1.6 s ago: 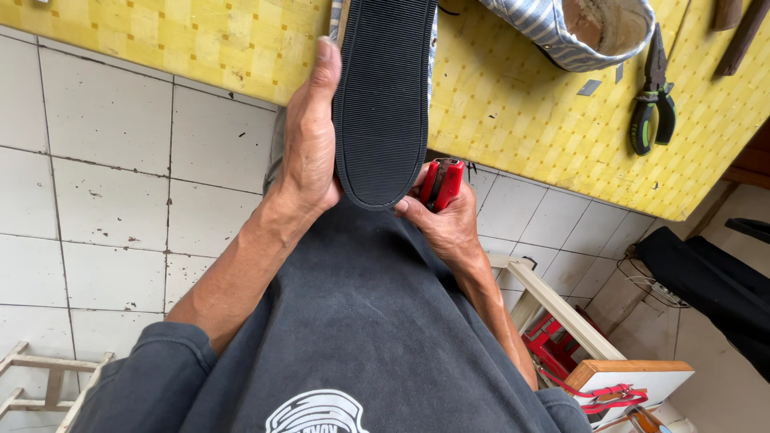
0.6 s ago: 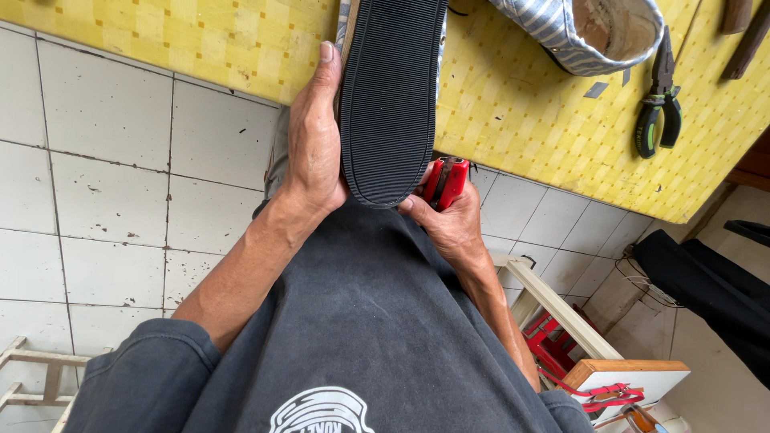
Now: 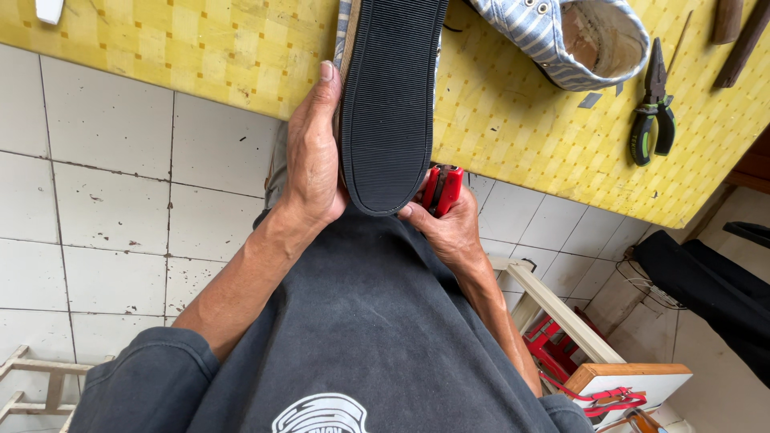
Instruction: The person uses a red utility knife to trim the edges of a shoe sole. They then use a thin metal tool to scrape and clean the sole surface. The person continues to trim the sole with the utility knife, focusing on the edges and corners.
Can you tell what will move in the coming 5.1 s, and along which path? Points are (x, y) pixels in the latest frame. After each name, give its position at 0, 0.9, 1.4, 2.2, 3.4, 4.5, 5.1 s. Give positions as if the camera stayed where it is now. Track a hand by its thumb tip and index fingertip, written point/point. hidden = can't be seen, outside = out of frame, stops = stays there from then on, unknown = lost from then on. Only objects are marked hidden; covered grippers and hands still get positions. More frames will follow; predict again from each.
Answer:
striped canvas shoe with black sole: (389, 93) (394, 69) (393, 72) (317, 69) outside hidden hidden
striped canvas shoe with black sole: (553, 32) (553, 32) (553, 32) (553, 32) (556, 121) (408, 140) (415, 133)
red utility knife: (443, 190) (442, 187) (647, 121) (624, 81) stops
left hand: (326, 71)/(347, 57) (343, 70)/(363, 78) (356, 106)/(359, 88) (284, 115)/(279, 91) outside (398, 173)/(400, 154) (398, 166)/(400, 148)
right hand: (398, 203)/(410, 196) (405, 206)/(417, 184) (620, 117)/(660, 82) (641, 82)/(687, 44) (575, 172)/(538, 144) (681, 46)/(698, 39) (694, 57)/(703, 30)

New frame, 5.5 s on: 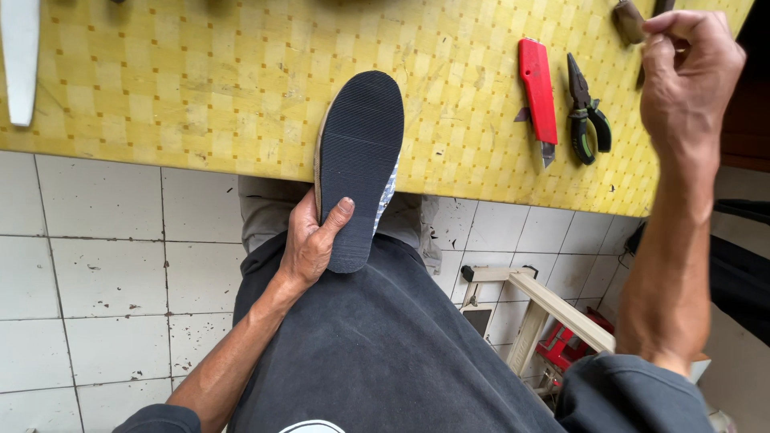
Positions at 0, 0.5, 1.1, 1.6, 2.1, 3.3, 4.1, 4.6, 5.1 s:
thin brass-colored metal tool: (656, 42) (488, 122) (457, 125) (452, 120) (448, 127) (453, 135) (439, 194) (437, 202) (425, 209)
left hand: (348, 201)/(353, 187) (351, 196)/(351, 190) (353, 196)/(349, 195) (349, 197)/(349, 194) (349, 196)/(347, 194) (351, 196)/(350, 179) (351, 202)/(351, 181) (344, 214)/(349, 176) (329, 202)/(344, 189)
right hand: (660, 36)/(648, 30) (478, 116)/(469, 114) (431, 120)/(426, 109) (428, 116)/(421, 110) (424, 119)/(417, 115) (420, 131)/(415, 122) (413, 170)/(405, 162) (408, 175)/(402, 166) (401, 182)/(393, 174)

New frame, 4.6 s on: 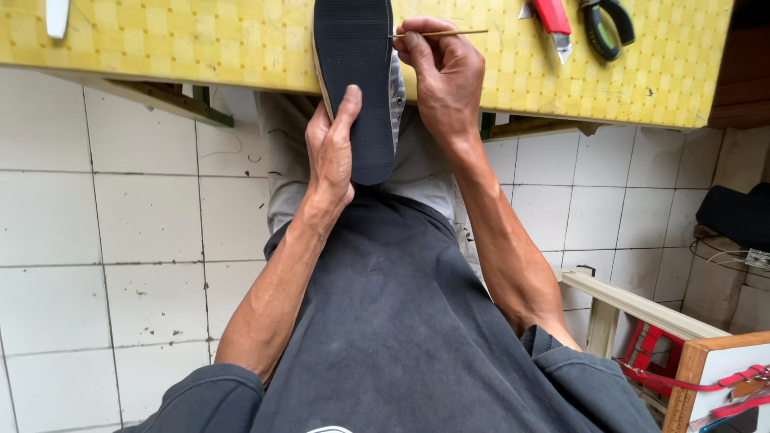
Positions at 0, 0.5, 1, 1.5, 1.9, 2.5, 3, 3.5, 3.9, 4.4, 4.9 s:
striped canvas shoe with black sole: (357, 66) (352, 70) (352, 61) (354, 72) (347, 77) (335, 66) (335, 62) (335, 60) (339, 56) (308, 49) (304, 90)
thin brass-colored metal tool: (438, 34) (432, 44) (428, 85) (433, 83) (437, 93) (438, 88) (439, 83) (451, 108) (457, 120) (473, 91) (454, 23)
left hand: (348, 88)/(354, 75) (334, 88)/(350, 87) (342, 85)/(345, 119) (343, 87)/(346, 117) (341, 97)/(353, 103) (337, 99)/(332, 77) (337, 96)/(331, 75) (337, 95)/(329, 76) (335, 86)/(336, 73) (330, 105)/(317, 82) (364, 112)/(340, 95)
right hand: (407, 35)/(401, 31) (402, 46)/(394, 44) (401, 79)/(395, 74) (401, 86)/(394, 80) (400, 100)/(396, 95) (404, 99)/(398, 96) (405, 96)/(400, 92) (417, 113)/(413, 111) (423, 121)/(418, 117) (434, 98)/(431, 96) (421, 45)/(415, 43)

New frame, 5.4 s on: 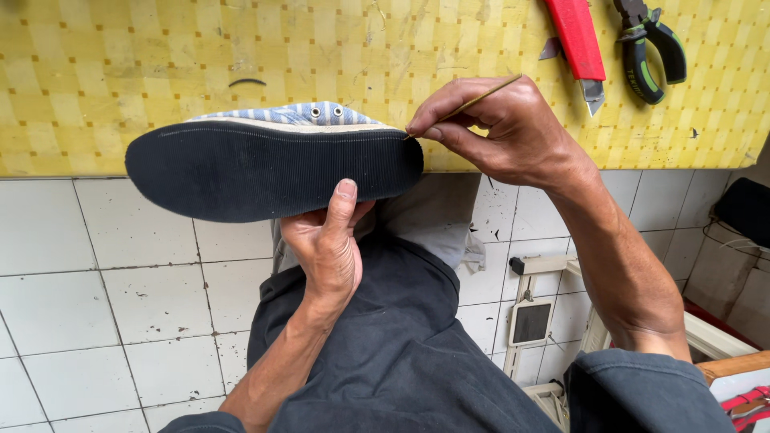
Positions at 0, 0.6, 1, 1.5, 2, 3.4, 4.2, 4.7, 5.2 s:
striped canvas shoe with black sole: (274, 165) (274, 161) (274, 162) (275, 160) (272, 160) (307, 198) (310, 230) (320, 228) (319, 226)
thin brass-colored metal tool: (464, 107) (477, 121) (483, 146) (485, 167) (483, 174) (489, 83) (411, 113) (405, 105) (403, 104)
left hand: (350, 183)/(325, 161) (351, 181)/(326, 159) (350, 177)/(320, 158) (353, 179)/(322, 159) (354, 178)/(322, 159) (298, 296)/(264, 249) (279, 319)/(269, 268) (309, 293)/(301, 268) (309, 292)/(302, 268)
right hand: (425, 124)/(418, 127) (437, 134)/(429, 132) (438, 149)/(431, 143) (447, 163)/(440, 156) (448, 168)/(441, 161) (433, 91)/(424, 89) (366, 130)/(360, 130) (364, 122)/(357, 120) (366, 122)/(356, 122)

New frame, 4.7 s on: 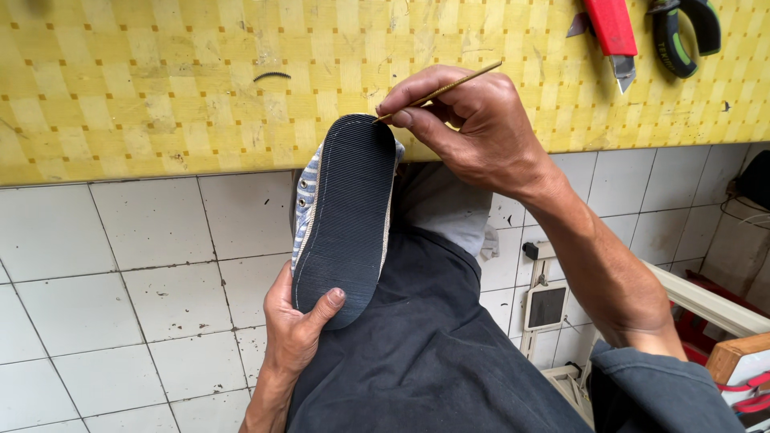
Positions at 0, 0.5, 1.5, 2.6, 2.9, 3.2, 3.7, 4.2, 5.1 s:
striped canvas shoe with black sole: (345, 221) (344, 220) (353, 205) (353, 179) (345, 167) (347, 163) (356, 156) (362, 153) (375, 138)
thin brass-colored metal tool: (438, 91) (436, 91) (452, 130) (453, 172) (441, 132) (460, 155) (483, 172) (511, 213) (534, 212)
left hand: (339, 287)/(328, 262) (339, 286)/(328, 262) (365, 273)/(342, 238) (378, 257)/(351, 221) (369, 254)/(366, 241) (376, 249)/(369, 238) (387, 238)/(380, 222) (397, 233)/(384, 209) (409, 213)/(410, 191)
right hand: (396, 111)/(388, 109) (397, 110)/(388, 112) (407, 131)/(401, 128) (408, 168)/(403, 161) (400, 141)/(392, 136) (416, 160)/(411, 156) (440, 182)/(437, 173) (466, 208)/(462, 204) (495, 208)/(492, 207)

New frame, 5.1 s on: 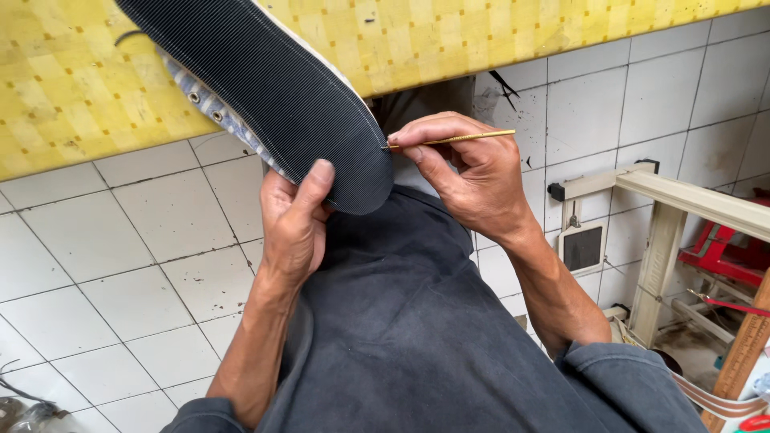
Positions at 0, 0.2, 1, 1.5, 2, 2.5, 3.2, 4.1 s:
striped canvas shoe with black sole: (262, 87) (217, 106) (181, 147) (190, 141) (186, 141) (184, 144) (183, 196) (204, 168)
thin brass-colored metal tool: (449, 140) (447, 117) (344, 48) (373, 58) (392, 81) (406, 97) (379, 80) (332, 43)
left hand: (319, 166)/(330, 142) (335, 184)/(327, 149) (297, 158)/(283, 136) (297, 160)/(279, 135) (295, 159)/(281, 139) (296, 159)/(281, 141) (270, 194)/(247, 164) (244, 174)/(258, 161)
right hand: (403, 143)/(399, 143) (394, 131)/(390, 128) (311, 85)/(307, 92) (330, 90)/(323, 96) (351, 107)/(344, 105) (361, 113)/(359, 115) (326, 104)/(325, 97) (296, 73)/(288, 73)

